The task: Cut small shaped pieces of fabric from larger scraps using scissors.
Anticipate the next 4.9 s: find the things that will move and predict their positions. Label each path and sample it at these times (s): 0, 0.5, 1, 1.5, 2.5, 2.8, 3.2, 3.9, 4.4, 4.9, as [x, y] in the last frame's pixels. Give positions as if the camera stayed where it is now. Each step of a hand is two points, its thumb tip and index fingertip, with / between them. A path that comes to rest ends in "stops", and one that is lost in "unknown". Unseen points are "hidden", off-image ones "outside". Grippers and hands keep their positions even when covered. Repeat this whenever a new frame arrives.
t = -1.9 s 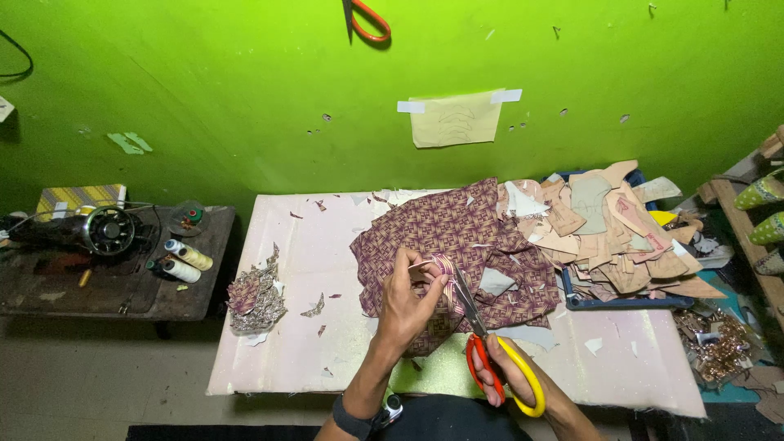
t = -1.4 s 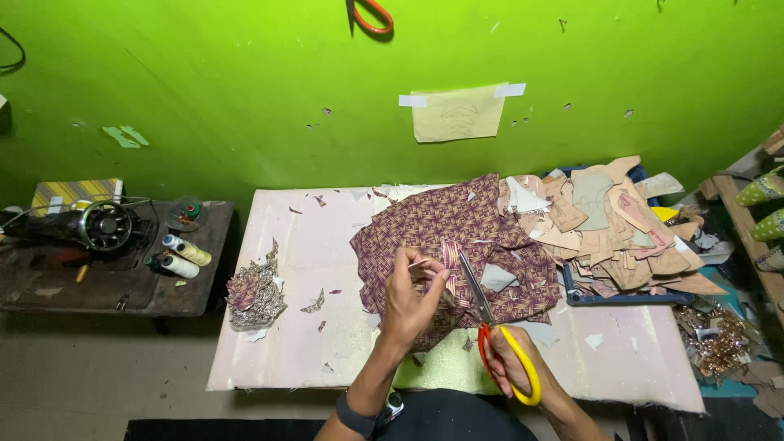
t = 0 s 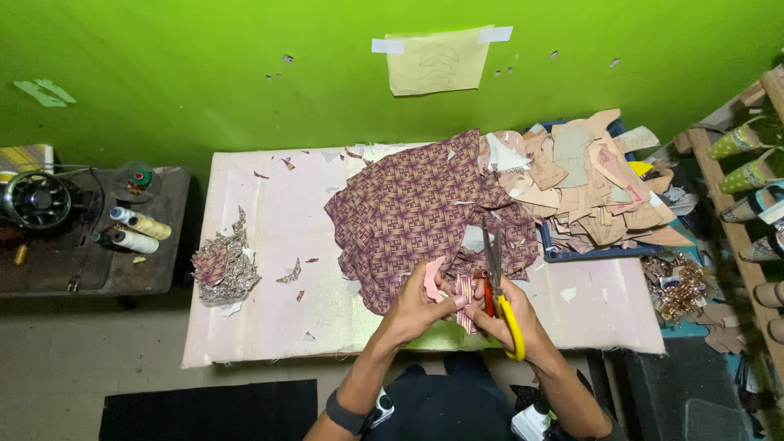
scissors with red and yellow handles: [497, 292] [516, 282] [550, 246] [572, 222] [572, 211] [571, 211] [584, 205] stops
small pink shaped fabric piece: [448, 290] [459, 290] [514, 268] [544, 255] [551, 252] [556, 248] [544, 228] [536, 227] stops
left hand: [457, 297]/[446, 268] [471, 301]/[456, 271] [526, 287]/[510, 258] [534, 245]/[518, 209] [552, 246]/[528, 212] [549, 247]/[537, 229] [537, 227]/[528, 216] [530, 228]/[519, 219] stops
right hand: [467, 311]/[479, 298] [486, 300]/[497, 289] [521, 254]/[536, 248] [549, 247]/[560, 232] [548, 234]/[558, 225] [549, 229]/[563, 218] [560, 231]/[572, 220] [559, 225]/[570, 213] stops

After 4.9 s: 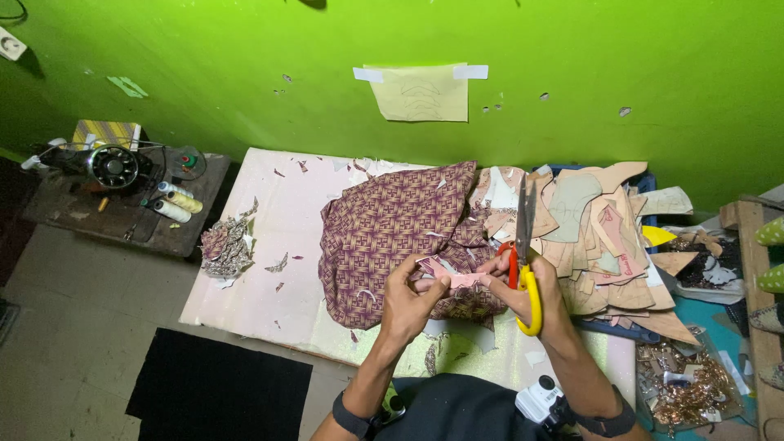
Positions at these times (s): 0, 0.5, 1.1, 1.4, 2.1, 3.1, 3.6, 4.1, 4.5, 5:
scissors with red and yellow handles: [523, 260] [517, 263] [520, 261] [514, 262] [483, 271] [495, 292] [485, 313] [484, 314] [479, 309] [474, 306]
small pink shaped fabric piece: [458, 278] [458, 282] [458, 282] [457, 285] [466, 296] [442, 268] stops
left hand: [444, 278]/[439, 268] [438, 274]/[439, 268] [433, 272]/[440, 276] [437, 279]/[433, 273] [456, 308]/[455, 301] [440, 269]/[440, 267] [436, 271]/[432, 267] [437, 276]/[435, 273] stops
right hand: [487, 281]/[501, 268] [487, 278]/[504, 269] [488, 277]/[505, 268] [486, 279]/[502, 271] [471, 284]/[479, 271] [479, 295]/[487, 295] [478, 330]/[483, 321] [475, 330]/[484, 328] [470, 333]/[484, 323] [475, 326]/[473, 322]

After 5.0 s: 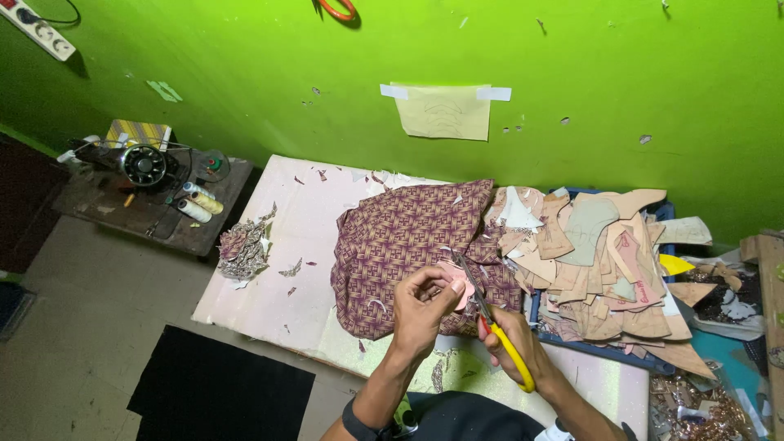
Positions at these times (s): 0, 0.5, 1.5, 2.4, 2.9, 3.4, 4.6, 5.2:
scissors with red and yellow handles: [490, 321] [499, 321] [500, 328] [510, 328] [497, 322] [498, 317] [476, 307] [479, 307]
small pink shaped fabric piece: [458, 284] [460, 285] [462, 294] [446, 302] [441, 309] [435, 302] [419, 254] [420, 253]
left hand: [458, 284]/[456, 281] [460, 289]/[456, 287] [463, 300]/[462, 294] [443, 301]/[439, 293] [435, 308]/[428, 301] [440, 309]/[420, 291] [428, 258]/[406, 244] [430, 257]/[407, 245]
right hand: [491, 341]/[487, 338] [505, 336]/[489, 335] [503, 354]/[503, 345] [489, 334]/[492, 336] [459, 333]/[478, 329] [464, 324]/[483, 318] [473, 323]/[472, 322] [474, 324]/[480, 325]

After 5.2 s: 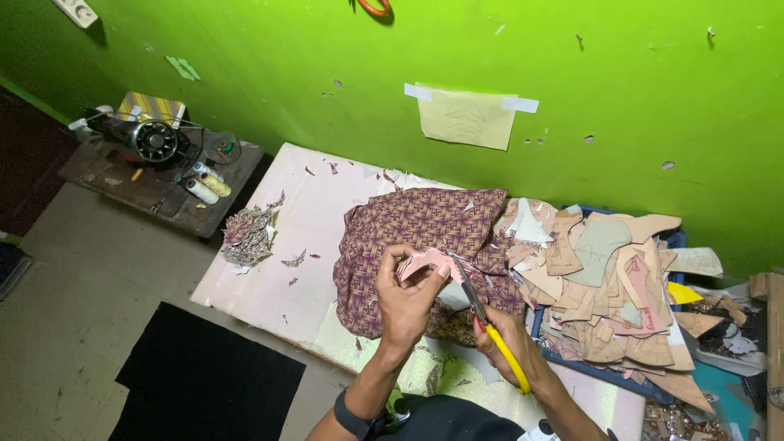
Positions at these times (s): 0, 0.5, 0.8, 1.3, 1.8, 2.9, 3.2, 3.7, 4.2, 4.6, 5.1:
scissors with red and yellow handles: [485, 322] [487, 330] [486, 331] [480, 330] [486, 341] [506, 393] [501, 378] [495, 381] [473, 389] [435, 395] [435, 395]
small pink shaped fabric piece: [432, 262] [432, 267] [433, 269] [436, 274] [440, 280] [450, 325] [455, 333] [419, 350] [382, 389] [294, 432] outside
left hand: [442, 267]/[420, 253] [444, 274]/[423, 259] [444, 276]/[422, 261] [447, 281]/[424, 265] [452, 290]/[428, 273] [455, 341]/[446, 313] [459, 355]/[447, 324] [422, 365]/[418, 353] [373, 399]/[372, 386] [282, 437]/[283, 426] outside
right hand: [480, 341]/[483, 340] [485, 347]/[486, 340] [486, 351]/[486, 343] [483, 344]/[483, 344] [479, 349]/[490, 352] [493, 399]/[494, 400] [489, 388]/[485, 389] [491, 397]/[511, 385] [489, 412]/[495, 397] [402, 409]/[417, 392] outside/[243, 439]

